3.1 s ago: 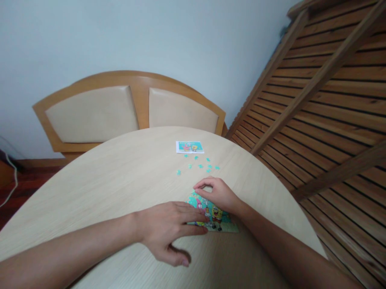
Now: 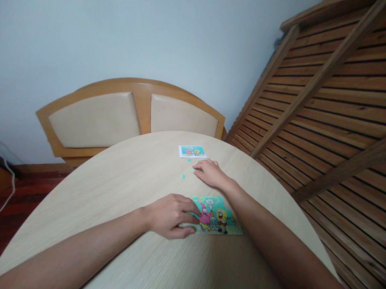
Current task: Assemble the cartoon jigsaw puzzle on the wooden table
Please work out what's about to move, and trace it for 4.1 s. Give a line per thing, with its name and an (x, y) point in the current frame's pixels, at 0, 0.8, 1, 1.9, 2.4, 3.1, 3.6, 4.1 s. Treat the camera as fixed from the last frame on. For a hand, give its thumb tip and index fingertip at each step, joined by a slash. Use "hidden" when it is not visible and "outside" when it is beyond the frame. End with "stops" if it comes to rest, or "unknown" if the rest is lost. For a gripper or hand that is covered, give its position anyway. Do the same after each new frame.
turquoise puzzle piece: (195, 170) (200, 182) (201, 189) (199, 193) stops
left hand: (196, 232)/(202, 229) (197, 224)/(202, 223) stops
right hand: (195, 171)/(192, 168) (202, 184)/(197, 183) (204, 192)/(198, 190) (201, 195)/(198, 194) (202, 194)/(197, 193) (202, 193)/(197, 193) (202, 194)/(198, 194) (212, 168)/(208, 169)

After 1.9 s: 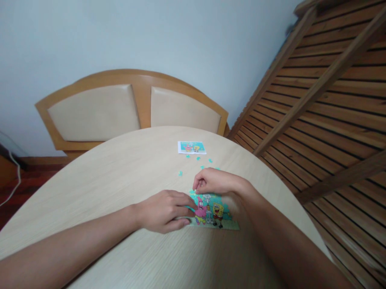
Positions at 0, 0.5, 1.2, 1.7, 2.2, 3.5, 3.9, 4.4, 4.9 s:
partly assembled cartoon jigsaw puzzle: (210, 210) (210, 210) (210, 210) (210, 210) (210, 210) (198, 202) (189, 191) (186, 187) (185, 187)
turquoise puzzle piece: (198, 158) (198, 158) (198, 158) (198, 158) (198, 158) (200, 174) (200, 174) (201, 184) (203, 186)
left hand: (190, 222)/(199, 220) (190, 223)/(198, 221) (190, 223)/(198, 220) (190, 222)/(198, 220) (190, 222)/(199, 220) (190, 223)/(196, 218) (188, 205)/(185, 205) (185, 198)/(178, 201) (185, 197)/(178, 200)
right hand: (198, 193)/(195, 192) (199, 192)/(194, 191) (198, 191)/(194, 190) (199, 192)/(195, 191) (212, 166)/(207, 166) (201, 175)/(199, 173) (201, 175)/(198, 175) (207, 186)/(200, 187) (205, 190)/(202, 188)

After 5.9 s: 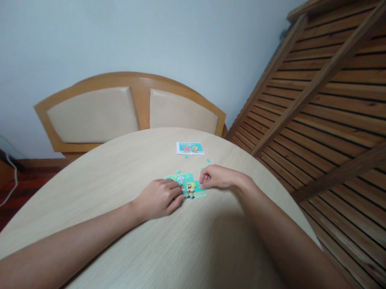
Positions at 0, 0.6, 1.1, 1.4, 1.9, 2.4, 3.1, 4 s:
partly assembled cartoon jigsaw puzzle: (184, 186) (186, 188) (196, 204) (200, 206) (194, 199) (193, 197) stops
turquoise puzzle piece: hidden (214, 169) (214, 168) (214, 169) (213, 173) (208, 178) (205, 187) (206, 188)
left hand: (184, 196)/(177, 199) (185, 199)/(180, 202) (185, 224)/(193, 219) (186, 229)/(197, 223) (188, 215)/(189, 213) (186, 209)/(188, 210) stops
right hand: (202, 189)/(200, 186) (222, 165)/(219, 166) (216, 169)/(214, 168) (216, 171)/(213, 170) (215, 176)/(213, 175) (211, 183)/(208, 182) (208, 189)/(204, 188) (211, 189)/(207, 190)

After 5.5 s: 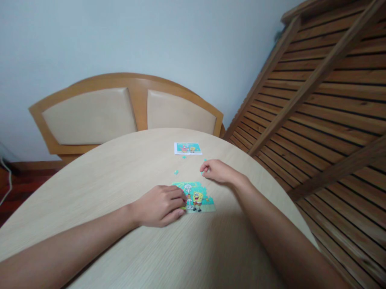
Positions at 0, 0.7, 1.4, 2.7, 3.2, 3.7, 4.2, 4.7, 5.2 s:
partly assembled cartoon jigsaw puzzle: (191, 197) (189, 195) (196, 203) stops
turquoise puzzle piece: (201, 170) (201, 176) (202, 179) (200, 175) stops
turquoise puzzle piece: (176, 172) (176, 172) (176, 172) (176, 178) (173, 181) (173, 181) (175, 186) (176, 188) hidden
left hand: (185, 211)/(186, 211) (187, 213)/(185, 209) (186, 214)/(186, 210) (174, 182)/(177, 179) (169, 181)/(177, 180) (172, 182)/(175, 175) (174, 188)/(177, 182) (177, 189)/(178, 191) (178, 193)/(179, 193)
right hand: (205, 175)/(201, 173) (201, 176)/(200, 176) (203, 181)/(201, 180) (209, 175)/(206, 174) (183, 175)/(181, 176) (179, 182)/(175, 179) (182, 179)/(178, 178) (182, 179)/(178, 178) (196, 166)/(193, 165)

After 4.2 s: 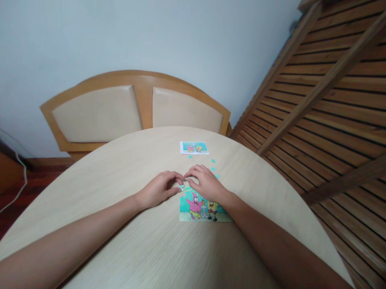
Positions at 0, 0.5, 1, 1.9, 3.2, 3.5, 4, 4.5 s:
turquoise puzzle piece: (213, 161) (213, 161) (213, 161) (213, 162) (219, 167) hidden hidden hidden
left hand: (181, 189)/(184, 183) (184, 190)/(185, 192) (185, 195)/(186, 195) (189, 218)/(199, 208) (193, 239)/(196, 229) (192, 241)/(195, 230) (192, 242)/(195, 230) (195, 243)/(199, 227)
right hand: (188, 180)/(184, 178) (188, 180)/(184, 178) (203, 166)/(199, 165) (215, 163)/(213, 162) (218, 167)/(218, 168) (214, 172)/(214, 170) (212, 172)/(209, 170) (208, 178)/(207, 175)

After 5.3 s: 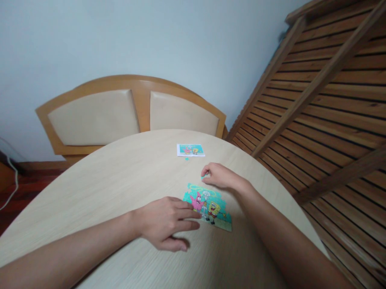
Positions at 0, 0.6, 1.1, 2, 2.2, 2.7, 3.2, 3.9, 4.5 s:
partly assembled cartoon jigsaw puzzle: (207, 206) (208, 208) (208, 209) (208, 209) (208, 209) (198, 198) (191, 194) (185, 191) (186, 191)
turquoise puzzle piece: (203, 177) (196, 178) (189, 187) (190, 188) hidden hidden hidden hidden hidden
left hand: (191, 253)/(201, 231) (191, 254)/(202, 232) (191, 253)/(200, 231) (191, 252)/(201, 231) (190, 250)/(203, 227) (192, 226)/(195, 210) (190, 223)/(196, 210) (191, 216)/(189, 209) (191, 215)/(188, 209)
right hand: (205, 180)/(202, 178) (199, 182)/(195, 181) (192, 188)/(186, 189) (190, 190)/(189, 189) (194, 186)/(193, 184) (219, 168)/(219, 169) (216, 171)/(212, 170) (218, 177)/(214, 176) (217, 179)/(215, 179)

